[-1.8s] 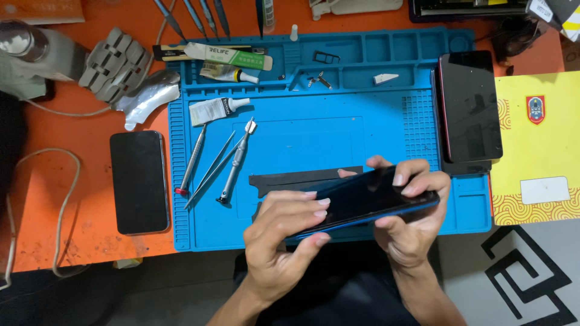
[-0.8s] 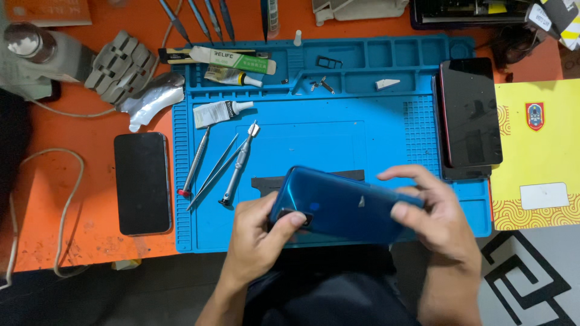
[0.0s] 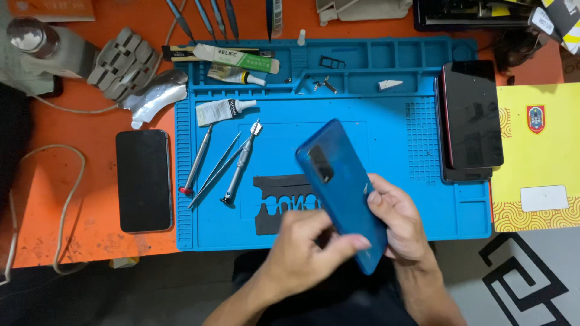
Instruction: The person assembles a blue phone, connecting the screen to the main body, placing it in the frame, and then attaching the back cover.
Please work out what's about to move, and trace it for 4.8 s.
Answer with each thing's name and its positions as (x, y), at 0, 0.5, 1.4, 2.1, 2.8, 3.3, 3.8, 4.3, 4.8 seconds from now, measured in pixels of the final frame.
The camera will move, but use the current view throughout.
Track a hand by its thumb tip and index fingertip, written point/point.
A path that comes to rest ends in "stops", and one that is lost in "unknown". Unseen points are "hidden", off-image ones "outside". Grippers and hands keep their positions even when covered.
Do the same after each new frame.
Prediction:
blue smartphone: (344, 195) (354, 175) (347, 197) (338, 205) (327, 189) (325, 184) (343, 197) (357, 174) (369, 178)
left hand: (367, 247)/(343, 247) (379, 257)/(365, 250) (357, 254)/(333, 257) (314, 209)/(315, 187) (305, 195)/(306, 186) (317, 218)/(308, 207) (335, 237)/(317, 194) (299, 195)/(301, 182) (289, 194)/(289, 176)
right hand: (373, 199)/(348, 187) (383, 187)/(363, 173) (358, 231)/(356, 149) (364, 197)/(336, 194) (331, 228)/(348, 157) (317, 242)/(344, 158) (339, 227)/(363, 170) (362, 200)/(347, 161) (386, 189)/(390, 155)

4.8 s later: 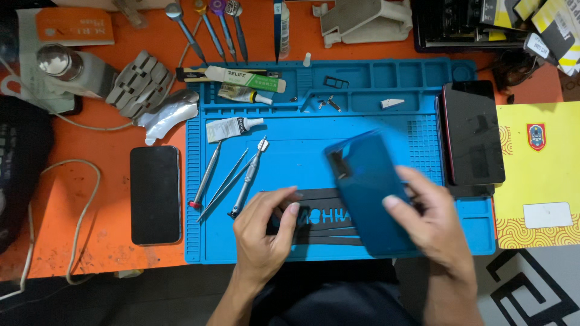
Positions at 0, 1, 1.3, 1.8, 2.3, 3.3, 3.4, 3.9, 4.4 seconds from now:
blue smartphone: (373, 195) (345, 191) (342, 190) (338, 190) (334, 193) (341, 190) (345, 193) (339, 208) (351, 196)
left hand: (296, 211)/(296, 194) (290, 209)/(285, 183) (286, 204)/(284, 182) (312, 223)/(291, 182) (309, 225)/(287, 185) (302, 221)/(280, 176) (304, 220)/(286, 176) (306, 213)/(308, 199) (324, 226)/(320, 196)
right hand: (390, 206)/(394, 172) (337, 232)/(340, 163) (333, 226)/(336, 166) (335, 228)/(332, 170) (332, 232)/(327, 174) (346, 229)/(339, 175) (355, 228)/(339, 182) (374, 212)/(344, 208) (348, 207)/(352, 184)

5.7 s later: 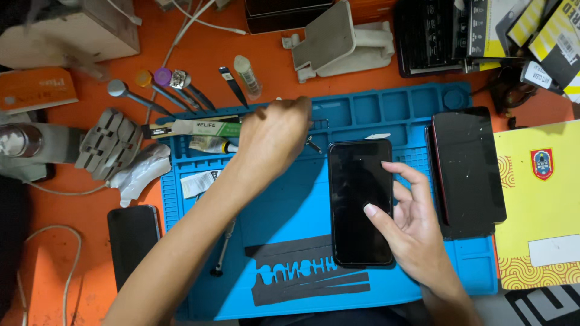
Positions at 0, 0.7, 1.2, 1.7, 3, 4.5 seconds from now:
blue smartphone: (362, 203) (372, 213) (348, 274) (341, 278) (340, 262) (357, 240)
black SIM card tray: (317, 124) (303, 192) (288, 264) (278, 288) hidden hidden
silver screwdriver with black cap: (225, 241) (225, 241) (225, 241) (225, 241) (235, 224) (258, 219)
left hand: (303, 119)/(292, 126) (300, 185)/(294, 190) (285, 277)/(282, 266) (281, 290)/(281, 280) (230, 253)/(224, 260) (284, 279)/(274, 255)
right hand: (369, 212)/(383, 170) (380, 223)/(390, 183) (352, 281)/(363, 240) (345, 287)/(354, 249) (344, 268)/(352, 225) (391, 244)/(353, 219)

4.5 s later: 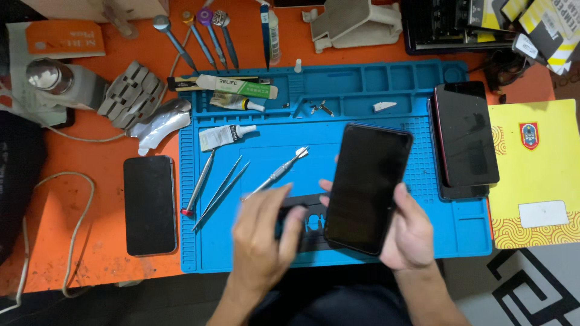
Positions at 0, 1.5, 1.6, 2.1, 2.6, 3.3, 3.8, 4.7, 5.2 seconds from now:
blue smartphone: (367, 189) (318, 201) (319, 199) (341, 190) (391, 183) (459, 127) (464, 129) (475, 136) (475, 136)
metal tweezers: (218, 193) (218, 193) (218, 193) (218, 193) (218, 193) (218, 193) (218, 193) (227, 181) (223, 180)
silver screwdriver with black cap: (275, 175) (275, 175) (275, 175) (275, 175) (275, 175) (275, 175) (275, 175) (275, 175) (283, 187)
left hand: (301, 215)/(292, 194) (305, 231)/(286, 178) (303, 230)/(288, 179) (340, 239)/(317, 180) (383, 242)/(369, 188) (454, 144)/(446, 100) (426, 182)/(431, 147) (213, 209)/(210, 203) (225, 186)/(221, 185)
right hand: (400, 190)/(363, 171) (342, 230)/(338, 197) (344, 226)/(340, 193) (340, 240)/(360, 172) (384, 224)/(427, 163) (457, 151)/(515, 125) (446, 158)/(512, 125) (333, 214)/(328, 200) (302, 176)/(302, 176)

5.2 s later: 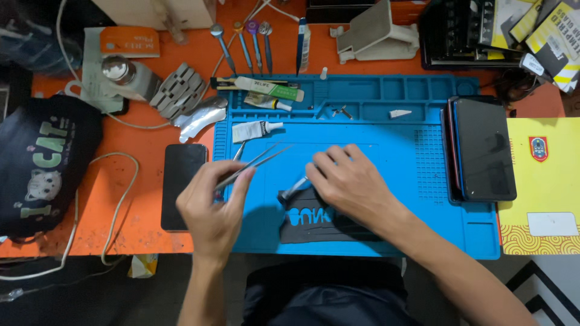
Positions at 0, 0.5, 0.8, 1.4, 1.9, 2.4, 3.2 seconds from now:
metal tweezers: (249, 168) (274, 126) (287, 103) (313, 59) (316, 55) stops
silver screwdriver with black cap: (299, 184) (330, 174) (331, 175) (331, 162) (337, 164) (358, 86) (321, 73)
thin screwdriver with red cap: (238, 152) hidden hidden hidden (232, 162) (275, 175) (272, 171)
left hand: (252, 171)/(248, 171) (318, 71)/(309, 80) (317, 72)/(313, 80) (308, 81)/(302, 67) (227, 184)/(222, 183) (277, 184)/(274, 181) (273, 185)/(269, 182)
right hand: (318, 173)/(318, 173) (346, 161)/(342, 161) (351, 161)/(344, 160) (359, 147)/(348, 150) (348, 156)/(343, 154) (335, 101)/(352, 82) (309, 80)/(316, 65)

